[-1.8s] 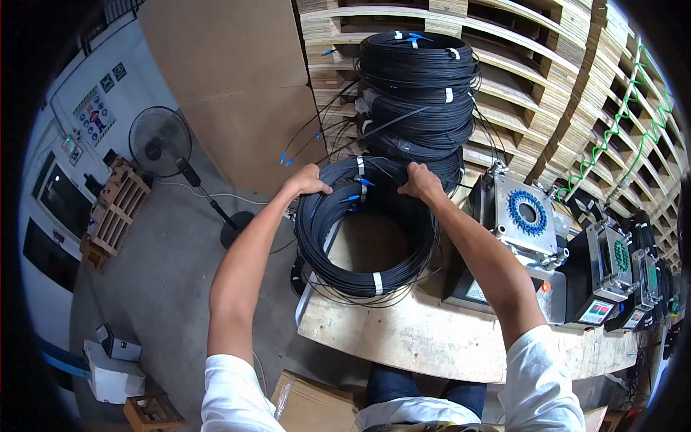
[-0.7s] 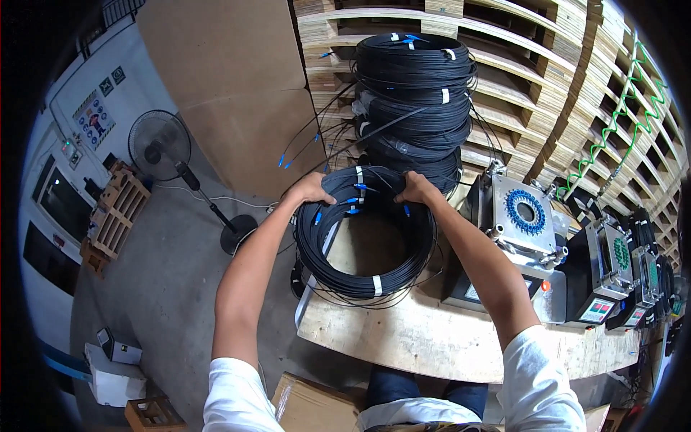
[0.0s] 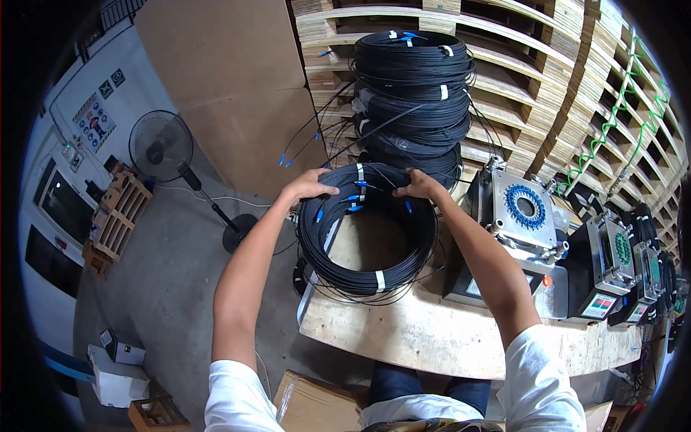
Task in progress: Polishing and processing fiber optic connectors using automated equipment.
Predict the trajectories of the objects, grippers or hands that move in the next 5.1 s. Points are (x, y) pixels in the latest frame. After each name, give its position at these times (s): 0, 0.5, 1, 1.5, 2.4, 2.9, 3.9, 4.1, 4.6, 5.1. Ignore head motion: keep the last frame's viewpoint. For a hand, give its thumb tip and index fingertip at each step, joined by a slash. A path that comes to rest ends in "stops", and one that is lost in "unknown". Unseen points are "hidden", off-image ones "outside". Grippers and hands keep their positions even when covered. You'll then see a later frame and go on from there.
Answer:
black fiber cable coil with blue connectors: (366, 227) (364, 227) (365, 227) (364, 227) (378, 242) stops
left hand: (337, 195)/(331, 175) (326, 200)/(326, 193) (324, 202)/(326, 195) (324, 201)/(325, 194) (390, 218)/(394, 199) (599, 300)/(601, 291) (666, 263)/(665, 263) (667, 272)/(667, 270) (673, 277)/(677, 274) unknown
right hand: (393, 195)/(404, 169) (393, 191)/(403, 184) (396, 192)/(404, 182) (393, 194)/(402, 182) (470, 215)/(467, 191) (631, 336)/(632, 325) (669, 319)/(668, 319) (668, 302)/(667, 310) (671, 292)/(671, 295) unknown

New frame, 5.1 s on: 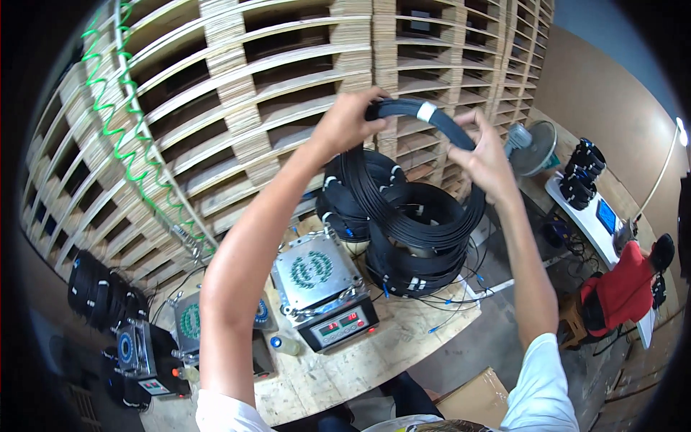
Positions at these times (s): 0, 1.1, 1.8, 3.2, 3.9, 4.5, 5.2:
black fiber cable coil with blue connectors: (413, 173) (313, 299) (311, 274) (327, 311) stops
left hand: (388, 122)/(386, 103) (234, 370)/(194, 312) (279, 308)/(275, 306) (287, 374)/(289, 368) (259, 330)/(259, 324) (264, 303)/(250, 291) (265, 303)/(256, 290)
right hand: (448, 149)/(456, 128) (373, 325)/(336, 276) (350, 290)/(340, 288) (404, 320)/(402, 318) (403, 283)/(400, 278) (356, 246)/(345, 238) (360, 245)/(350, 228)

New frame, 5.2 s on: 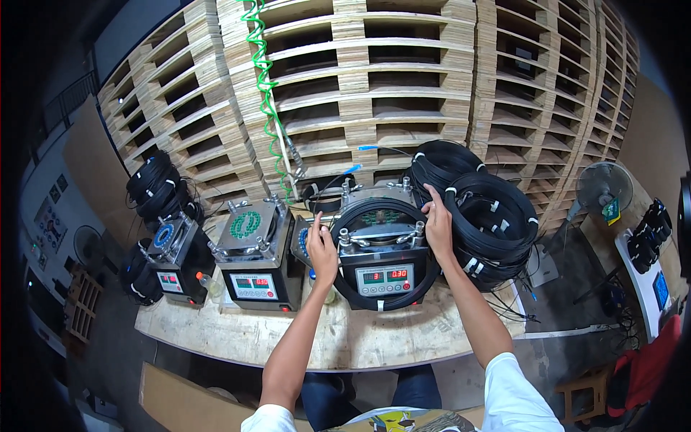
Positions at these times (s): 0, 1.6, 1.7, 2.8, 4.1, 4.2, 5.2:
left hand: (323, 227)/(320, 213) (389, 214)/(386, 190) (391, 214)/(392, 193) (394, 293)/(383, 269) (364, 269)/(364, 264) (377, 279)/(378, 270) (393, 289)/(395, 280)
right hand: (433, 203)/(428, 183) (405, 216)/(400, 218) (402, 220)/(398, 221) (419, 261)/(423, 259) (407, 297)/(390, 302) (415, 293)/(392, 299) (442, 289)/(421, 291)

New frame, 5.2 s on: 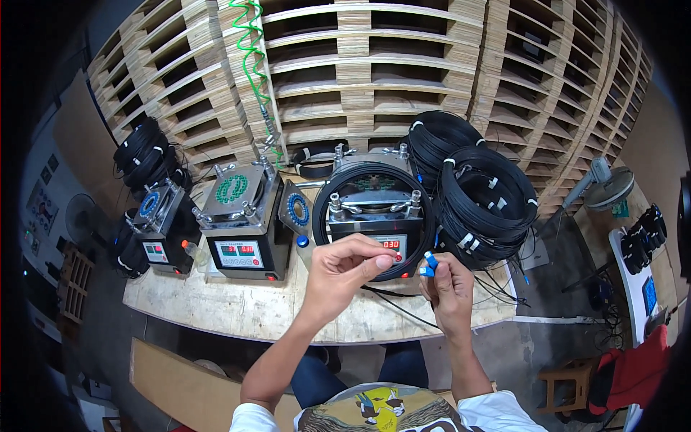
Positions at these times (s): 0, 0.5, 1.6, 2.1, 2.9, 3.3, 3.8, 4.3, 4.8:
left hand: (385, 262)/(388, 253) (239, 237)/(239, 234) (352, 188)/(354, 174) (352, 109)/(355, 106) (359, 159)/(357, 155) (353, 159)/(351, 156) (351, 153)/(351, 148) (357, 162)/(355, 159) (359, 159)/(357, 155)
right hand: (438, 265)/(415, 266) (444, 227)/(431, 225) (412, 180)/(406, 178) (411, 129)/(407, 131) (390, 157)/(391, 155) (380, 157)/(381, 156) (386, 163)/(382, 159) stops

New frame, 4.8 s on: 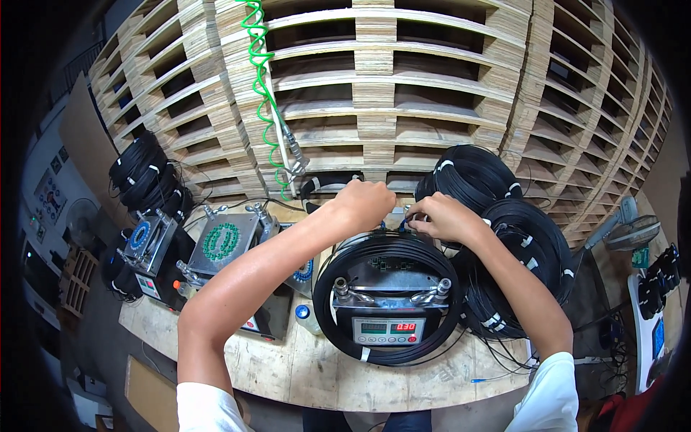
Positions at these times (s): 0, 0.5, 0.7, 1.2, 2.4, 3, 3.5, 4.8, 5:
left hand: (376, 218)/(374, 212) (396, 219)/(393, 219) (401, 219)/(395, 219) (406, 199)/(397, 213) (397, 208)/(400, 215) (400, 204)/(402, 214) (383, 183)/(389, 194) (343, 192)/(349, 204) (333, 196)/(343, 192)
right hand: (415, 225)/(411, 218) (419, 226)/(418, 220) (417, 227)/(417, 219) (406, 201)/(418, 202) (431, 191)/(429, 202) (436, 198)/(429, 193) (434, 201)/(435, 190) stops

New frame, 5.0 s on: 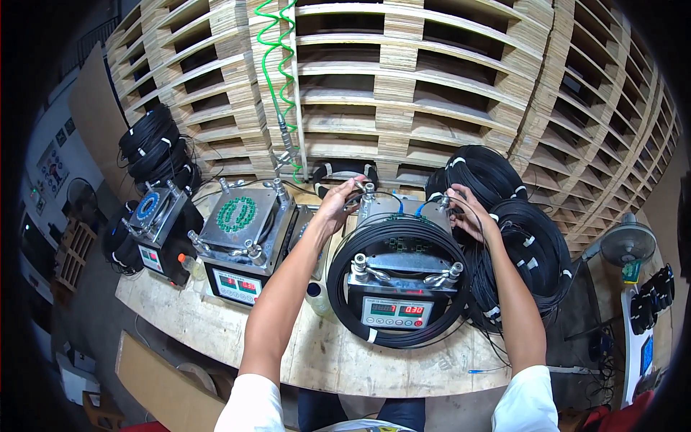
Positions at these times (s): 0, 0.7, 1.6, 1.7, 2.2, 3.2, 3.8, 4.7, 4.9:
left hand: (352, 179)/(361, 177) (383, 287)/(373, 276) (348, 277)/(341, 254) (348, 274)/(346, 260) (339, 270)/(338, 269) (333, 267)/(333, 267) (332, 268)/(332, 266) (337, 266)/(337, 266) (338, 267)/(338, 266)
right hand: (449, 192)/(451, 188) (498, 235)/(496, 227) (455, 282)/(466, 265) (455, 282)/(465, 264) (423, 288)/(432, 267) (463, 282)/(465, 282) (461, 284)/(466, 281) (418, 320)/(414, 292) (424, 321)/(414, 290)

